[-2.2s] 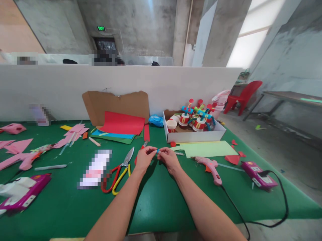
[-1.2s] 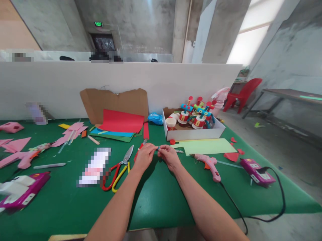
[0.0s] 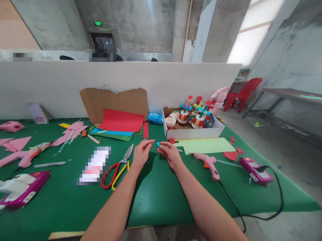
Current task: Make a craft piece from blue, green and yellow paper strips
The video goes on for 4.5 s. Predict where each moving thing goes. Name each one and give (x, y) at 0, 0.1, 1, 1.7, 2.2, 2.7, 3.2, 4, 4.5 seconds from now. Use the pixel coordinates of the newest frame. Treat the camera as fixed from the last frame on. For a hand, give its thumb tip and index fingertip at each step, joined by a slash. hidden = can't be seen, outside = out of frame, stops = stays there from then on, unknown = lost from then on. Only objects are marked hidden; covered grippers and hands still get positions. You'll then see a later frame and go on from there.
left hand: (152, 143)/(155, 141) (153, 145)/(159, 143) (152, 148)/(155, 147) (153, 143)/(152, 146) (153, 143)/(149, 147) (153, 141)/(149, 147) (156, 144)/(156, 146) (157, 147)/(156, 147) (157, 148)/(157, 148)
right hand: (159, 145)/(160, 143) (159, 145)/(161, 143) (163, 142)/(167, 142) (160, 143)/(165, 142) (160, 143)/(164, 143) (160, 143)/(164, 143) (157, 146)/(161, 145) (155, 148)/(157, 148) (156, 148)/(158, 149)

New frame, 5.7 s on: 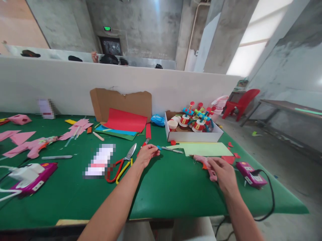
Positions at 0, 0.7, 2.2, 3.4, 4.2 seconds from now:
pink hot glue gun: (207, 163) (209, 163) (184, 156) stops
small blue paper strip piece: (159, 148) (160, 149) (164, 153) stops
left hand: (160, 147)/(156, 148) (160, 149)/(157, 149) (163, 153)/(162, 153) stops
right hand: (207, 157)/(207, 159) (191, 163)/(190, 164) (181, 160)/(180, 162) stops

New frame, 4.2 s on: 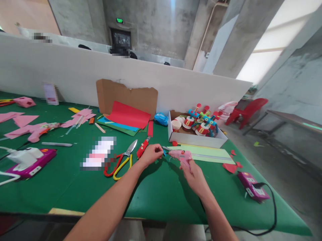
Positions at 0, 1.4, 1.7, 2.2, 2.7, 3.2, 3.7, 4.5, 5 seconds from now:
pink hot glue gun: (183, 157) (183, 157) (184, 158) (183, 158) (186, 156) (192, 158) (212, 169) stops
small blue paper strip piece: (165, 153) (165, 153) (165, 153) (165, 153) (164, 151) (163, 147) (162, 145) (157, 143) (159, 147)
left hand: (163, 153)/(162, 154) (163, 153)/(162, 153) (163, 153)/(162, 154) (164, 153)/(162, 154) (163, 152)/(161, 152) (163, 147)/(159, 147) (161, 145)/(157, 145) (157, 143)/(154, 143) (157, 145)/(155, 146)
right hand: (182, 162)/(180, 163) (182, 163)/(180, 162) (182, 162)/(180, 161) (182, 163)/(180, 162) (183, 160)/(181, 164) (187, 163)/(186, 164) (206, 173)/(207, 178) (169, 140)/(168, 145) (163, 145)/(159, 150)

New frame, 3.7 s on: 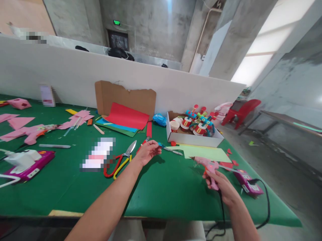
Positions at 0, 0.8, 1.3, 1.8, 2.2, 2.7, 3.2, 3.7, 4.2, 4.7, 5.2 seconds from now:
left hand: (160, 145)/(157, 145) (156, 143)/(153, 143) (156, 145)/(154, 146) (157, 150)/(157, 151) (157, 148)/(157, 149) (160, 146)/(159, 145) (161, 146)/(160, 145) (161, 146)/(159, 145) (161, 147)/(159, 146) (159, 147)/(161, 147) (159, 148)/(163, 148)
right hand: (204, 170)/(205, 176) (168, 140)/(167, 145) (162, 144)/(158, 149) (159, 150)/(159, 149) (159, 151)/(159, 148) (160, 148)/(161, 147) stops

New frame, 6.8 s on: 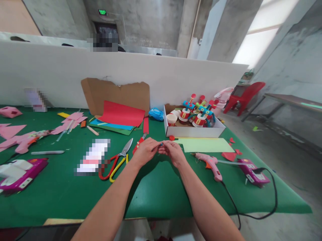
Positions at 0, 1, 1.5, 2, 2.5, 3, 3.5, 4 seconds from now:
left hand: (158, 146)/(163, 145) (160, 143)/(158, 143) (160, 144)/(158, 146) (161, 142)/(158, 143) (161, 143)/(158, 145) (160, 143)/(157, 144) (161, 143)/(158, 142) (159, 145)/(155, 146)

